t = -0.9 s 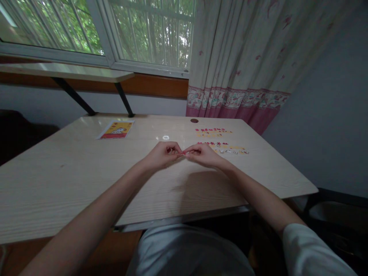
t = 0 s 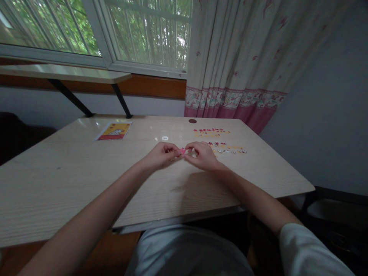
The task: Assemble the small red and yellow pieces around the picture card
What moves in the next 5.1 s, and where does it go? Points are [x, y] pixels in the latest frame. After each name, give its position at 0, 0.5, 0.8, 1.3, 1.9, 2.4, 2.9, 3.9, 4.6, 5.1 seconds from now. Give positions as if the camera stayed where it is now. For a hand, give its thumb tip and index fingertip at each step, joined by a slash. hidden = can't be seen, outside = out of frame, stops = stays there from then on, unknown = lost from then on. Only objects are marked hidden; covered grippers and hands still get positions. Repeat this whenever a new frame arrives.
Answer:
red puzzle piece: [183, 152] [180, 152] [181, 152] [184, 150] [186, 149] [185, 149] [215, 128] [225, 130] stops
left hand: [182, 152]/[180, 156] [180, 150]/[178, 154] [180, 151]/[179, 154] [180, 150]/[179, 154] [172, 170]/[170, 166] [170, 167]/[169, 166] [170, 166]/[170, 166] [172, 166]/[171, 166] [179, 152]/[176, 151] [183, 153]/[179, 149]
right hand: [183, 156]/[185, 151] [183, 156]/[183, 149] [183, 157]/[183, 151] [186, 154]/[186, 151] [187, 153]/[187, 149] [187, 153]/[187, 148] [216, 129]/[217, 129] [227, 131]/[227, 130] [197, 137]/[195, 138] [183, 153]/[183, 152]

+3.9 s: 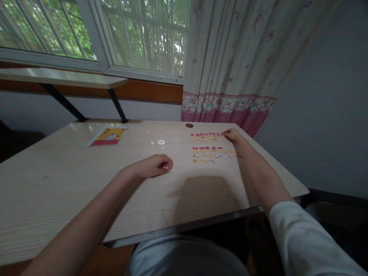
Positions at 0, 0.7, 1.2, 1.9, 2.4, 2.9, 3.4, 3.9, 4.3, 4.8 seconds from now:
red puzzle piece: hidden hidden [179, 158] [177, 160] [183, 155] [190, 148] [187, 150] [186, 151] [219, 124] [225, 134]
left hand: [169, 172]/[168, 172] [176, 157]/[173, 156] [180, 158]/[176, 155] [181, 162]/[179, 158] [175, 159]/[174, 156] [167, 162]/[165, 164] [171, 165]/[167, 167] stops
right hand: [223, 135]/[223, 134] [194, 142]/[192, 143] [180, 158]/[180, 157] [182, 162]/[181, 157] [186, 157]/[185, 151] [191, 151]/[191, 146] [189, 154]/[189, 148] [189, 153]/[189, 147] [219, 127]/[219, 125] [226, 134]/[227, 134]

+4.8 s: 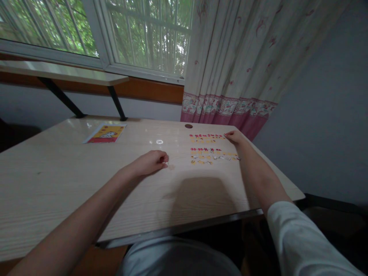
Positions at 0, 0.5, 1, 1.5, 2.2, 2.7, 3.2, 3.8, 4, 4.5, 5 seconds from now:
yellow puzzle piece: hidden hidden [173, 154] [179, 155] [190, 146] [200, 138] [219, 140] hidden hidden hidden hidden
red puzzle piece: hidden hidden hidden hidden hidden hidden hidden [175, 162] [176, 157] [179, 161] [190, 148]
left hand: [167, 165]/[165, 166] [170, 162]/[170, 164] [172, 158]/[173, 151] [181, 157]/[177, 154] [172, 157]/[172, 158] [170, 162]/[169, 164] [173, 168]/[172, 166] [177, 165]/[176, 164] [177, 160]/[176, 154] [178, 162]/[175, 152] [174, 153]/[172, 153]
right hand: [225, 136]/[226, 136] [220, 133]/[218, 132] [185, 156]/[181, 152] [179, 161]/[179, 154] [191, 151]/[189, 144] [202, 141]/[200, 136] [220, 142]/[220, 140] [207, 143]/[205, 141] [190, 155]/[186, 152] [181, 164]/[180, 159] [192, 151]/[192, 148]

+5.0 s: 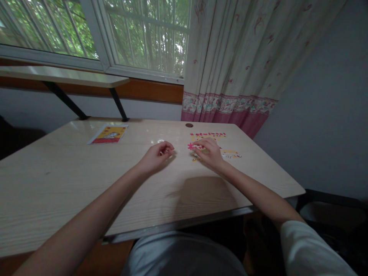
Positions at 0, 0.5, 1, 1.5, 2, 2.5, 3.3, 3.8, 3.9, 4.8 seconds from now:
yellow and red picture card: [108, 135] [108, 135] [108, 135] [108, 133] [155, 141] [168, 141] [175, 142] stops
red puzzle piece: [190, 146] [225, 145] [226, 148] stops
left hand: [175, 152]/[173, 151] [169, 154]/[170, 156] [167, 154]/[167, 157] [128, 142]/[119, 139] [170, 156]/[167, 152] [169, 156]/[165, 155] [172, 157]/[169, 153] [169, 156]/[166, 151] stops
right hand: [193, 149]/[192, 146] [225, 145]/[225, 145] [227, 150]/[227, 149] [221, 141]/[219, 143] [198, 153]/[197, 154] [186, 165]/[183, 155] [183, 167]/[182, 155] [183, 167]/[182, 155] unknown

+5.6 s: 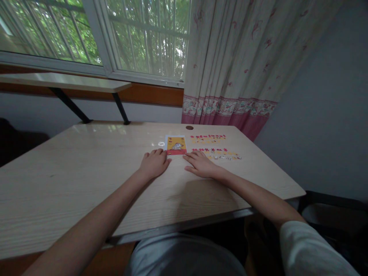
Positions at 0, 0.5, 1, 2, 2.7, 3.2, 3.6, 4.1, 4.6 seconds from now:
right hand: [184, 169]/[183, 157] [185, 169]/[183, 157] [185, 168]/[183, 156] [229, 142]/[228, 141] [228, 144]/[228, 142] [229, 144]/[228, 142] [212, 137]/[211, 136] [201, 139]/[202, 137] [201, 139]/[202, 139]

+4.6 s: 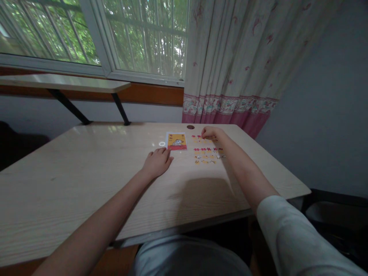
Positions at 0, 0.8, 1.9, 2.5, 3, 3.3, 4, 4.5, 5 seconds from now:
red puzzle piece: [202, 136] [187, 152] [184, 157] [185, 155] [185, 155] [185, 152] [186, 153] stops
left hand: [172, 157]/[170, 152] [182, 156]/[183, 157] [182, 155]/[182, 158] [183, 153]/[182, 156] unknown
right hand: [202, 139]/[203, 138] [187, 153]/[190, 152] [185, 161]/[183, 154] [187, 159]/[185, 153] [185, 159]/[185, 158] [187, 155]/[186, 155] stops

